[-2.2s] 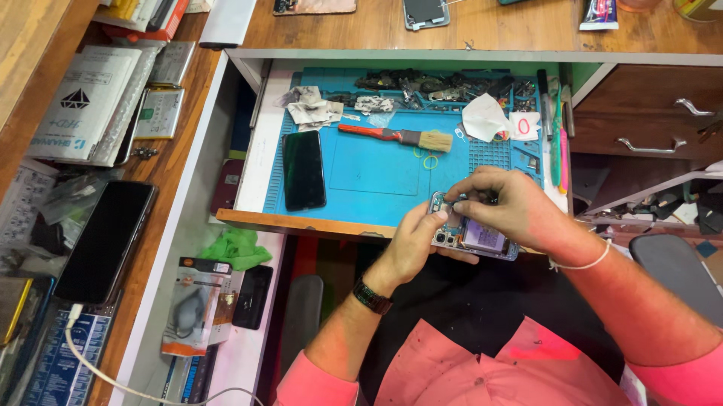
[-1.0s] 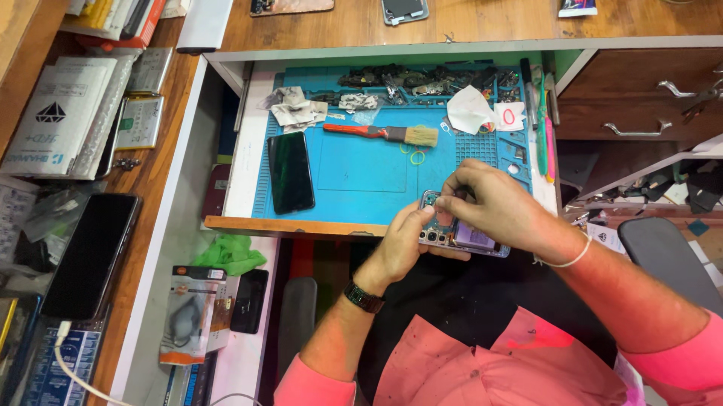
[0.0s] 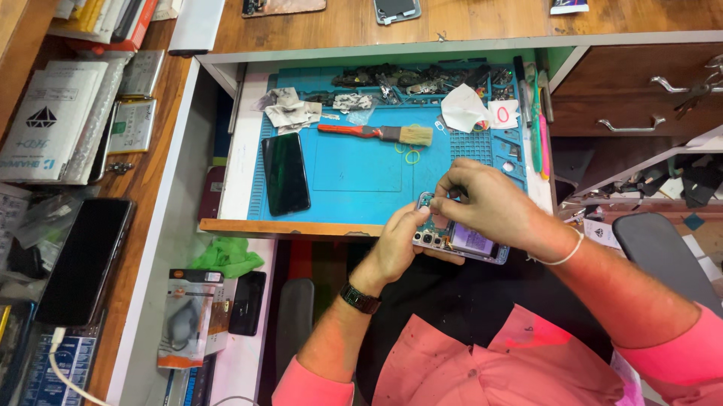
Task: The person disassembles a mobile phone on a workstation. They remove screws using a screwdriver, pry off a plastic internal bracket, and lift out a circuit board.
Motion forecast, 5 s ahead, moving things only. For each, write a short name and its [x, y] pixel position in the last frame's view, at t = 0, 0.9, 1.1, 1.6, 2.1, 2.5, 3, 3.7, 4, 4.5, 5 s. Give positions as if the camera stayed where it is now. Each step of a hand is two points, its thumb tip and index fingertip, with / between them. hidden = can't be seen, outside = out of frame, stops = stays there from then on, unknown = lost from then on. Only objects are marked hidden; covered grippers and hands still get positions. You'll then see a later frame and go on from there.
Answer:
opened smartphone with exposed circuit board: [461, 233] [462, 237] [462, 238] [468, 244] [458, 227] [454, 215] [447, 191] [437, 203] [416, 213] [420, 216] [415, 211]
left hand: [423, 208]/[447, 209] [424, 208]/[446, 210] [425, 208]/[448, 208] [431, 214]/[452, 217] [390, 185]/[423, 170] [388, 187]/[412, 167] [421, 222]/[437, 191] [390, 190]/[413, 189] [392, 184]/[419, 173] [411, 196]/[420, 175] [381, 182]/[406, 155]
right hand: [436, 206]/[443, 203] [441, 208]/[445, 203] [440, 209]/[444, 203] [439, 203]/[444, 197] [445, 213]/[424, 188] [447, 201]/[426, 177] [458, 183]/[456, 171] [452, 188]/[446, 167] [438, 210]/[427, 173] [442, 200]/[433, 165] [441, 191]/[437, 157]

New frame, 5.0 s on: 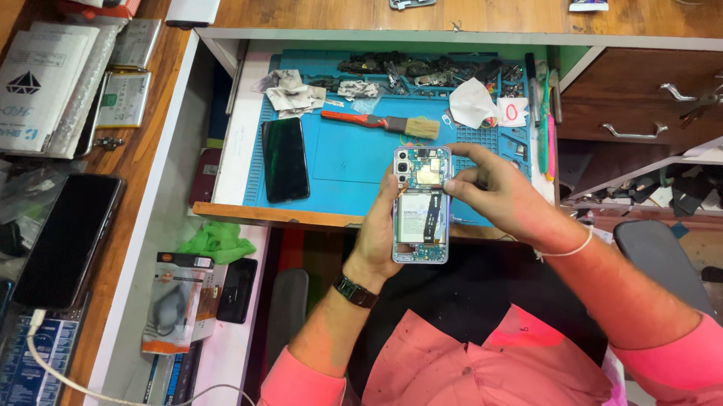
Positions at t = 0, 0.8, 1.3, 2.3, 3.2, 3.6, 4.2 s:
opened smartphone with exposed circuit board: [421, 205] [422, 210] [427, 216] [433, 223] stops
left hand: [390, 174]/[417, 147] [417, 196]/[421, 162] [413, 197]/[434, 172] [413, 199]/[444, 180] stops
right hand: [449, 187]/[446, 152] [460, 187]/[448, 153] [449, 191]/[443, 177] [461, 219]/[424, 199] [460, 216]/[426, 201] [459, 217]/[423, 202] [455, 210]/[428, 206]

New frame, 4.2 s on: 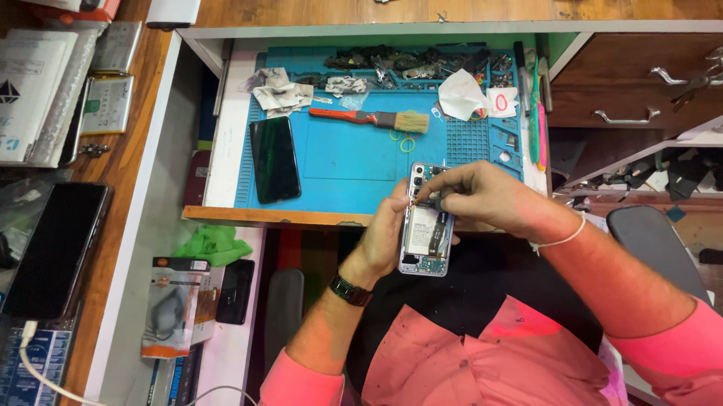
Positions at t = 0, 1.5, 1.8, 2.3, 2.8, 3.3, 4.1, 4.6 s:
opened smartphone with exposed circuit board: [428, 219] [418, 199] [420, 201] [419, 198] [422, 208] [424, 211] stops
small flat black plastic piece: hidden hidden hidden hidden [449, 200] [427, 194] [425, 198] hidden
left hand: [405, 193]/[435, 176] [389, 186]/[409, 159] [389, 186]/[407, 157] [381, 181]/[411, 159] [413, 203]/[425, 170] [406, 200]/[424, 172] stops
right hand: [447, 205]/[420, 202] [424, 238]/[405, 192] [438, 219]/[413, 193] [422, 237]/[408, 195] [450, 211]/[461, 181] [439, 198]/[435, 185] [442, 203]/[433, 191] [439, 208]/[432, 195]

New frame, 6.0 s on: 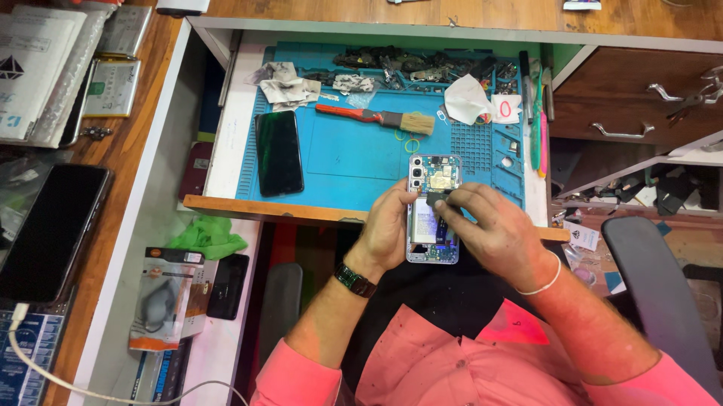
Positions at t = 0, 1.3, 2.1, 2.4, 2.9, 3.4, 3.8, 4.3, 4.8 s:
small flat black plastic piece: [435, 200] [476, 188] stops
left hand: [412, 192]/[435, 174] [415, 190]/[445, 168] [421, 193]/[448, 171] [422, 197]/[448, 171] [422, 195]/[451, 173] [422, 196]/[450, 174] [422, 197]/[450, 172] [423, 198]/[451, 174] [441, 203]/[445, 171]
right hand: [454, 220]/[438, 201] [482, 198]/[488, 188] [478, 197]/[478, 177] [475, 197]/[477, 178] [483, 193]/[473, 179] [480, 196]/[477, 179] [480, 196]/[481, 176] [485, 194]/[476, 182] [483, 195]/[475, 183]

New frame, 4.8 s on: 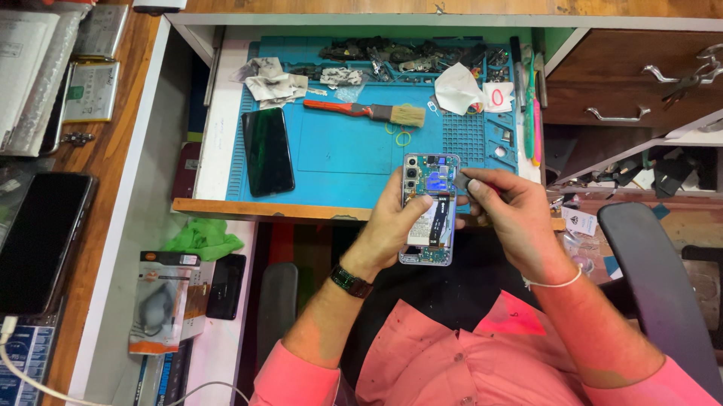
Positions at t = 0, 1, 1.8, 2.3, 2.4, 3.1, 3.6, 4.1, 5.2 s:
left hand: [429, 197]/[432, 165] [430, 199]/[425, 169] [432, 201]/[424, 172] [437, 204]/[422, 172] [437, 202]/[420, 171] [435, 204]/[425, 177] [433, 205]/[427, 174] stops
right hand: [473, 187]/[464, 175] [470, 203]/[466, 182] [448, 200]/[456, 182] [455, 184]/[455, 186] [455, 182]/[454, 186] [450, 207]/[450, 174] stops

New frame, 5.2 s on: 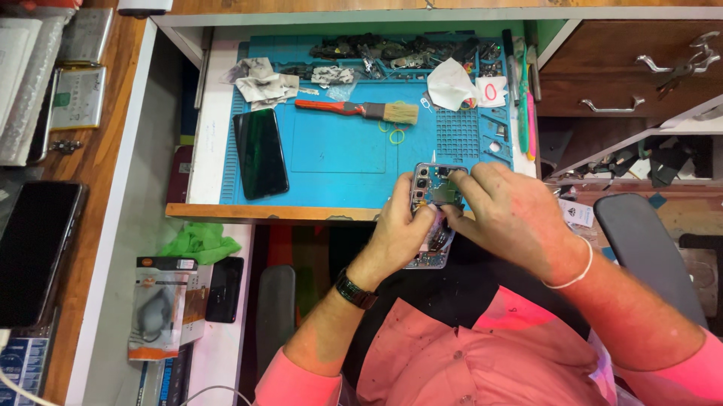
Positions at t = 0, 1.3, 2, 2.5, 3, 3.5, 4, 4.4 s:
opened smartphone with exposed circuit board: [434, 215] [433, 216] [430, 213] [424, 213] [391, 201] [405, 215] [409, 220] [408, 222]
grey-green precision screwdriver: hidden hidden hidden hidden [432, 190] [440, 128] [452, 121] [422, 131]
left hand: [429, 205]/[425, 174] [423, 204]/[428, 177] [398, 180]/[422, 182] [395, 174]/[436, 169] [343, 158]/[408, 153] [369, 165]/[411, 149] [383, 168]/[424, 162] [383, 169]/[428, 180]
right hand: [446, 208]/[456, 181] [449, 206]/[444, 190] [452, 205]/[445, 181] [477, 181]/[462, 158] [440, 201]/[435, 187] [442, 149]/[451, 139] [444, 136]/[469, 95] [410, 153]/[447, 95]

